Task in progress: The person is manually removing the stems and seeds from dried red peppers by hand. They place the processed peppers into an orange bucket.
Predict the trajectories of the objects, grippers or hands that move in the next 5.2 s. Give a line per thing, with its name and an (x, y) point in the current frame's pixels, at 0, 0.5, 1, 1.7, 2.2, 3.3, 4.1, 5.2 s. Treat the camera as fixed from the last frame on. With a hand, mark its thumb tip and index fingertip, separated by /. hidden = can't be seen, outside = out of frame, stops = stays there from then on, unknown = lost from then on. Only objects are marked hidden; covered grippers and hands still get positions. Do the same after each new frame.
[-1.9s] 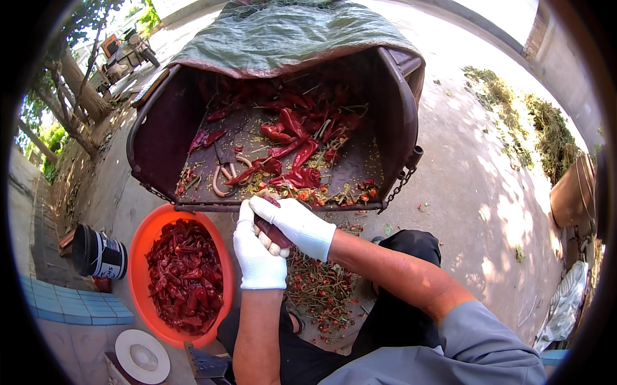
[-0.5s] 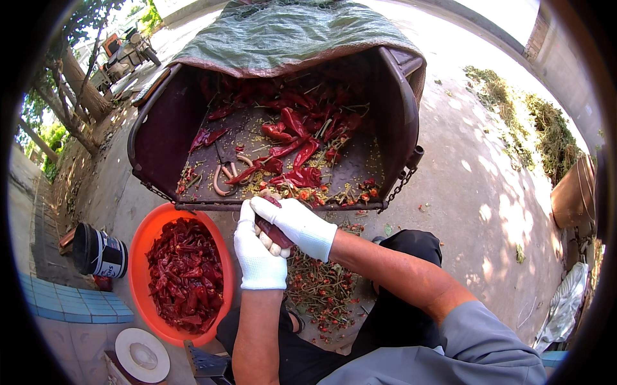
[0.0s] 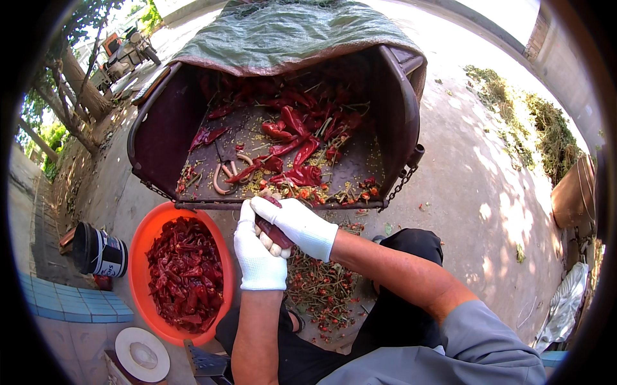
right hand: (253, 202)/(255, 227) (254, 204)/(254, 225) (255, 204)/(254, 225) (255, 208)/(255, 228) (259, 207)/(256, 225) (257, 208)/(258, 230) (258, 211)/(256, 230) (255, 216)/(257, 237)

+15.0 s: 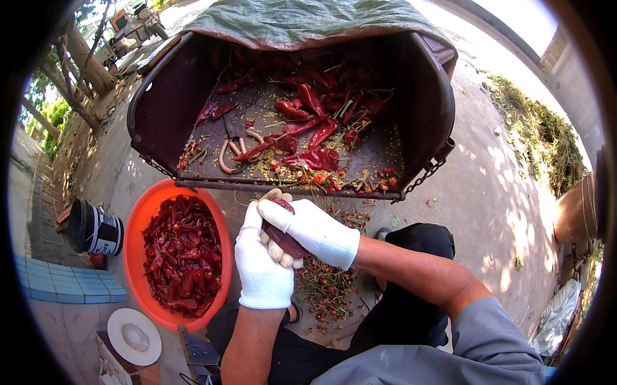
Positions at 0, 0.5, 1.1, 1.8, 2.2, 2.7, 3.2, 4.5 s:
dark red dried pepper: (282, 238) (281, 240) (280, 241) (279, 242) (277, 243) (273, 248) (275, 238) (317, 216)
left hand: (247, 205)/(275, 194) (246, 207)/(273, 197) (244, 209)/(272, 200) (245, 208)/(272, 199) (241, 212)/(268, 203) (237, 216)/(264, 206) (240, 207)/(267, 196) (290, 213)/(295, 192)
right hand: (261, 211)/(260, 232) (260, 215)/(256, 230) (257, 216)/(255, 234) (257, 215)/(257, 237) (254, 216)/(255, 240) (250, 222)/(254, 246) (251, 213)/(257, 237) (295, 228)/(296, 241)

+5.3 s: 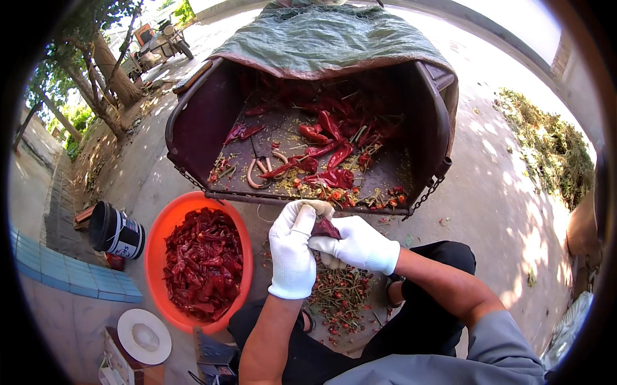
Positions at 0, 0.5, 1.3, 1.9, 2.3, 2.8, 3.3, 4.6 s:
dark red dried pepper: (326, 230) (339, 240) (337, 232) (338, 233) (323, 222) (296, 252) (303, 199) hidden
left hand: (305, 205)/(321, 207) (316, 209)/(322, 206) (317, 203)/(322, 195) (303, 198)/(313, 196) (284, 184)/(294, 183) (236, 189)/(246, 186) (311, 214)/(306, 205) (263, 213)/(265, 202)
right hand: (311, 242)/(319, 243) (327, 223)/(329, 235) (325, 214)/(326, 222) (326, 209)/(323, 216) (310, 193)/(303, 202) (303, 250)/(298, 239) (307, 193)/(299, 199) (309, 165)/(313, 161)

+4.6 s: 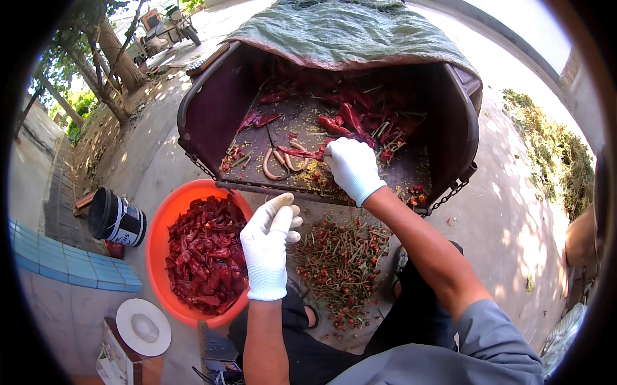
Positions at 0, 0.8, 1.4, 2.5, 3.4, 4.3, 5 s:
short wrinkled red pepper: (326, 152) (344, 211) (320, 201) (307, 207) (295, 214) (321, 227) (323, 228)
long slender red pepper: (301, 153) (301, 180) (303, 191) (330, 223) (312, 246) hidden hidden
broad flat red pepper: (361, 173) (361, 173) (361, 173) (361, 173) (361, 173) (345, 177) (331, 217)
left hand: (284, 208)/(285, 196) (334, 227)/(333, 196) (307, 215)/(303, 200) (314, 215)/(313, 200) (304, 215)/(313, 202) (331, 224)/(328, 195) (329, 225)/(327, 208)
right hand: (328, 158)/(332, 154) (335, 188)/(334, 189) (341, 199)/(341, 198) (351, 203)/(345, 191) (364, 162)/(355, 153) (354, 172)/(354, 180) (336, 223)/(347, 217)

